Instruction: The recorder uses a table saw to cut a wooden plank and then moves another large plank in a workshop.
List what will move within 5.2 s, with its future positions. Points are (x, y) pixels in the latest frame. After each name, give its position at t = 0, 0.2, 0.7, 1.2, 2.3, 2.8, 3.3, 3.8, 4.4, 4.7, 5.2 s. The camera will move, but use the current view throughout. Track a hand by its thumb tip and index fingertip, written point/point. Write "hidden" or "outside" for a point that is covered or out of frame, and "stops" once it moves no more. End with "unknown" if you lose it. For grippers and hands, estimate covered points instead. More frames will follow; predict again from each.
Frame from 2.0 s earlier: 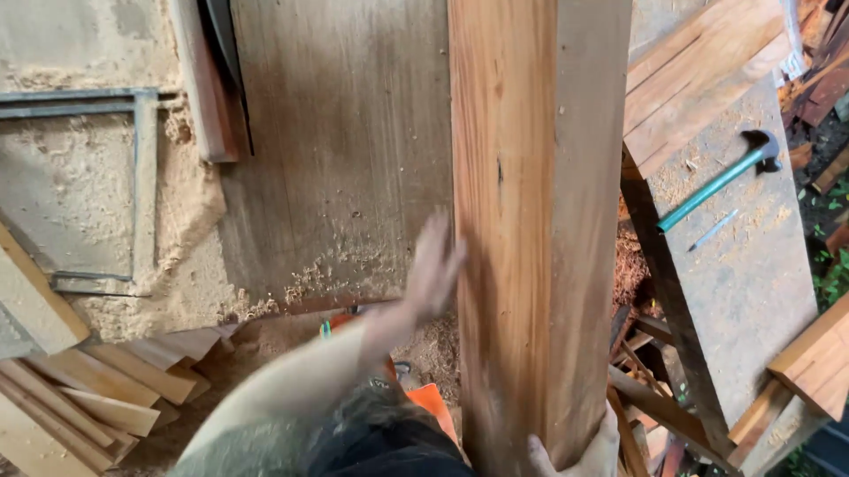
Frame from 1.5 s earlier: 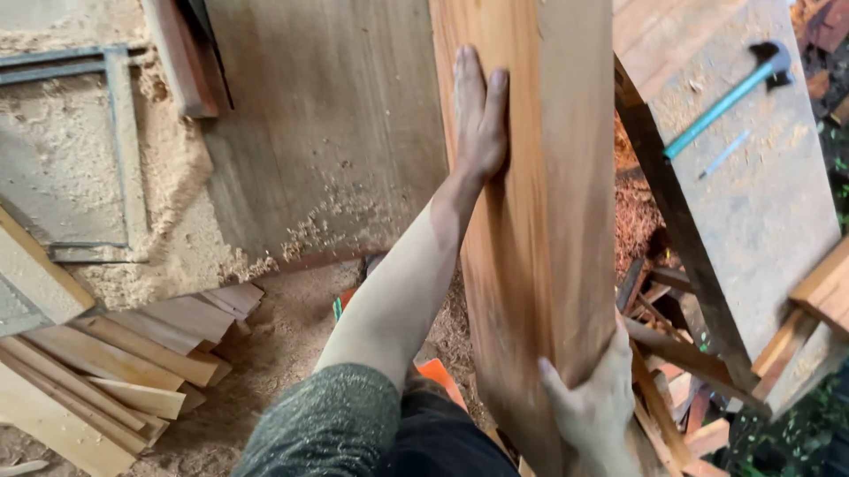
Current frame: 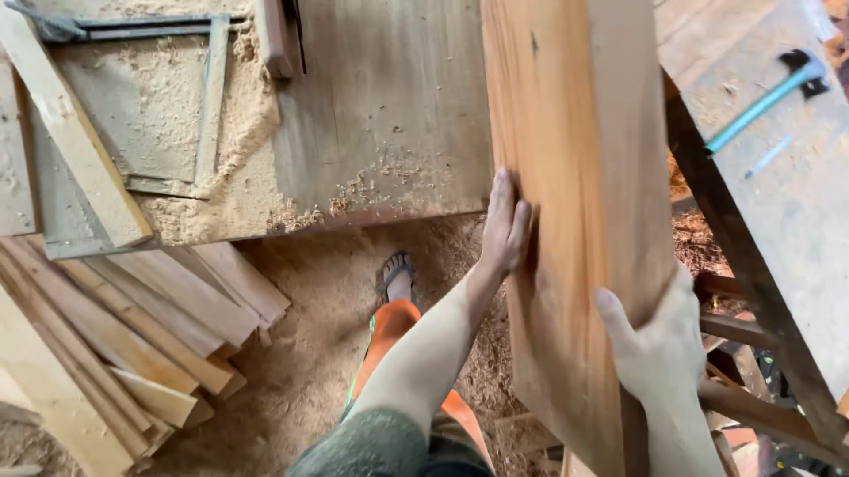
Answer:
large thick wooden plank: (581, 133) (582, 113) (584, 94) (592, 75) (586, 116) (575, 148) (542, 235) (481, 369) (449, 363) (450, 368) (423, 355)
left hand: (525, 203)/(506, 170) (508, 162)/(492, 131) (315, 243)/(265, 240) (501, 66)/(485, 38) (586, 379)/(544, 308) (647, 458)/(554, 362) outside outside outside outside outside
right hand: (602, 292)/(686, 260) (604, 293)/(683, 253) (599, 294)/(689, 246) (612, 308)/(685, 254) (690, 278)/(654, 271) (629, 339)/(613, 329) (559, 367)/(538, 362) outside/(555, 464) outside outside outside/(518, 455)

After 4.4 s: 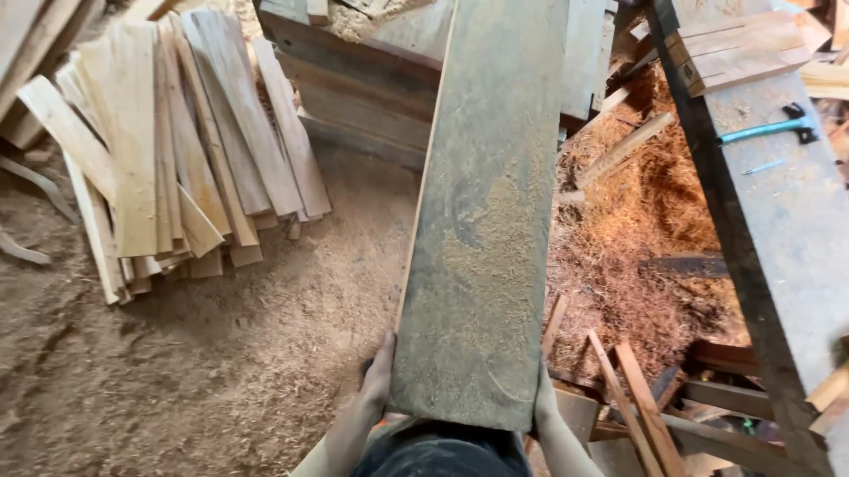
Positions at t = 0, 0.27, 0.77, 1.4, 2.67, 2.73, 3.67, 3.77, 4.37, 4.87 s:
large thick wooden plank: (488, 186) (486, 192) (475, 160) (468, 150) (481, 145) (483, 144) (488, 128) (489, 127) (492, 116) (490, 107)
left hand: (390, 332)/(410, 341) (395, 335)/(403, 337) (388, 286)/(391, 285) (359, 278)/(375, 286) unknown
right hand: (544, 354)/(511, 358) (541, 358)/(519, 360) (524, 307)/(508, 317) (548, 155)/(534, 168) (543, 29)/(547, 55) (544, 25)/(551, 51) (547, 9)/(558, 35) (548, 7)/(561, 34) outside/(561, 26) outside/(566, 16)

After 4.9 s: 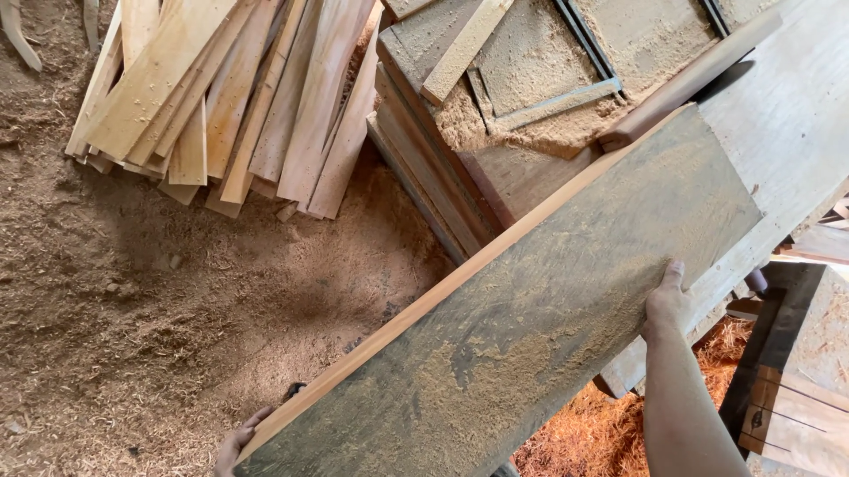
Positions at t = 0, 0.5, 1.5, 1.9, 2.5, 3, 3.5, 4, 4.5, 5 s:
large thick wooden plank: (531, 305) (544, 291) (561, 276) (568, 272) (576, 267) (580, 260) (587, 250) (596, 247) (608, 238) (615, 232)
left hand: (254, 429)/(269, 406) (261, 423)/(275, 399) (280, 407)/(293, 381) (285, 398)/(301, 375) (301, 381)/(324, 363) (297, 382)/(313, 363) (302, 380)/(313, 358) (311, 375)/(324, 356) (325, 368)/(334, 349) (342, 350)/(353, 335)
right hand: (682, 262)/(677, 287) (688, 250)/(681, 277) (704, 235)/(691, 258) (708, 231)/(699, 257) (714, 227)/(695, 242) (719, 220)/(711, 246) (732, 211)/(723, 243) (739, 204)/(732, 238) (745, 196)/(735, 230) (742, 194)/(735, 227)

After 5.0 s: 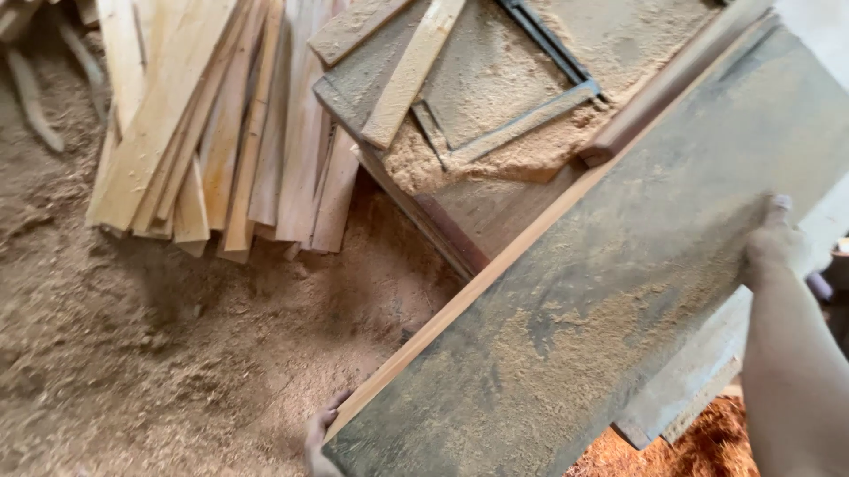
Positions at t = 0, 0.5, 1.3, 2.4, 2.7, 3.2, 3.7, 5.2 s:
large thick wooden plank: (621, 258) (623, 247) (640, 233) (644, 282) (645, 286) (653, 268) (646, 266) (667, 235)
left hand: (333, 410)/(348, 389) (341, 399)/(361, 375) (356, 392)/(366, 367) (399, 364)/(396, 356) (413, 362)/(409, 354) (423, 349)/(421, 344) (429, 335)/(426, 332) (449, 305)/(443, 301)
right hand: (781, 195)/(780, 232) (784, 177)/(784, 208) (816, 167)/(811, 211) (687, 288)/(691, 298) (695, 287)/(701, 293) (707, 275)/(710, 290) (715, 266)/(721, 283) (742, 237)/(738, 260)

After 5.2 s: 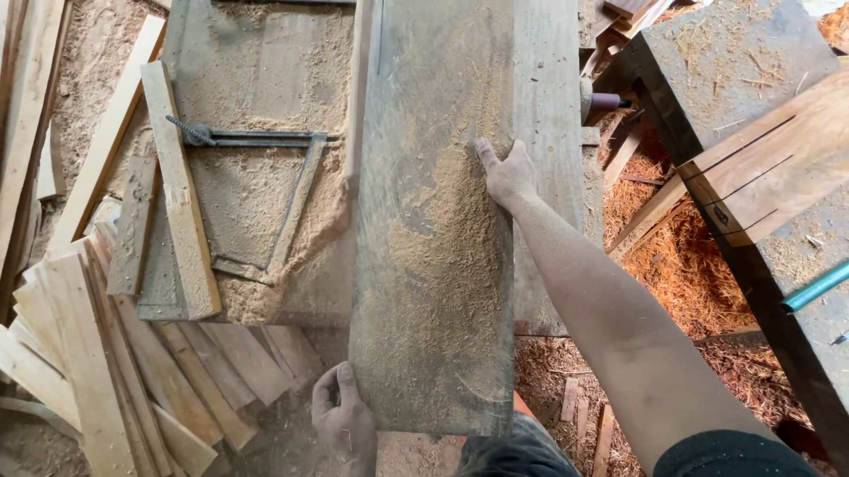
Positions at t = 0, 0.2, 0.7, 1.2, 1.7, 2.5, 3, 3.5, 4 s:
large thick wooden plank: (435, 186) (434, 188) (433, 183) (434, 174) (436, 170) (436, 257) (435, 267) (433, 254) (433, 275)
left hand: (343, 368)/(343, 367) (341, 369)/(342, 369) (340, 365)/(342, 366) (348, 366)/(347, 362) (351, 349)/(353, 344) (340, 438)/(342, 425) (331, 465)/(338, 442) outside/(345, 453) outside/(347, 468)
right hand: (480, 141)/(509, 148) (479, 142)/(509, 149) (478, 142)/(506, 150) (486, 160)/(509, 163) (496, 303)/(507, 292) (490, 403)/(507, 374) (492, 404)/(505, 375) (491, 352)/(499, 327) (487, 369)/(494, 338)

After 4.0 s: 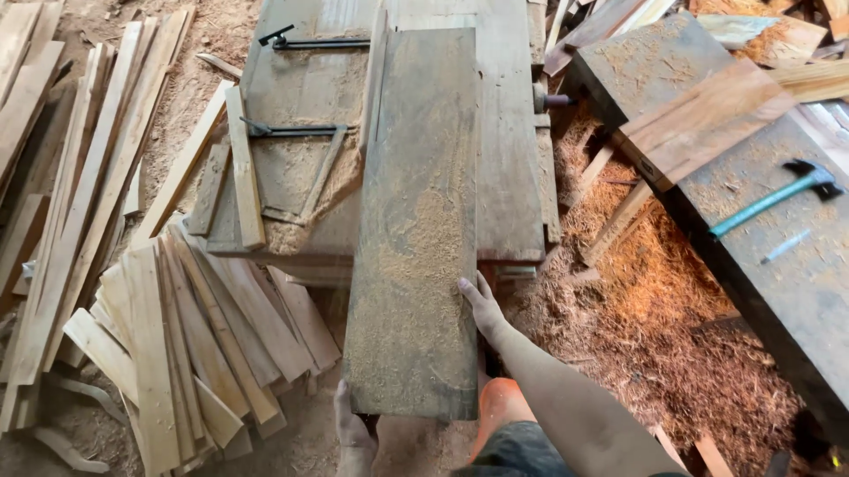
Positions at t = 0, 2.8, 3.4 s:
large thick wooden plank: (419, 212) (462, 322) (481, 246)
left hand: (340, 385)/(353, 376) outside (375, 470)/(379, 462)
right hand: (462, 280)/(473, 272) (512, 302)/(498, 300) (515, 226)/(490, 233)

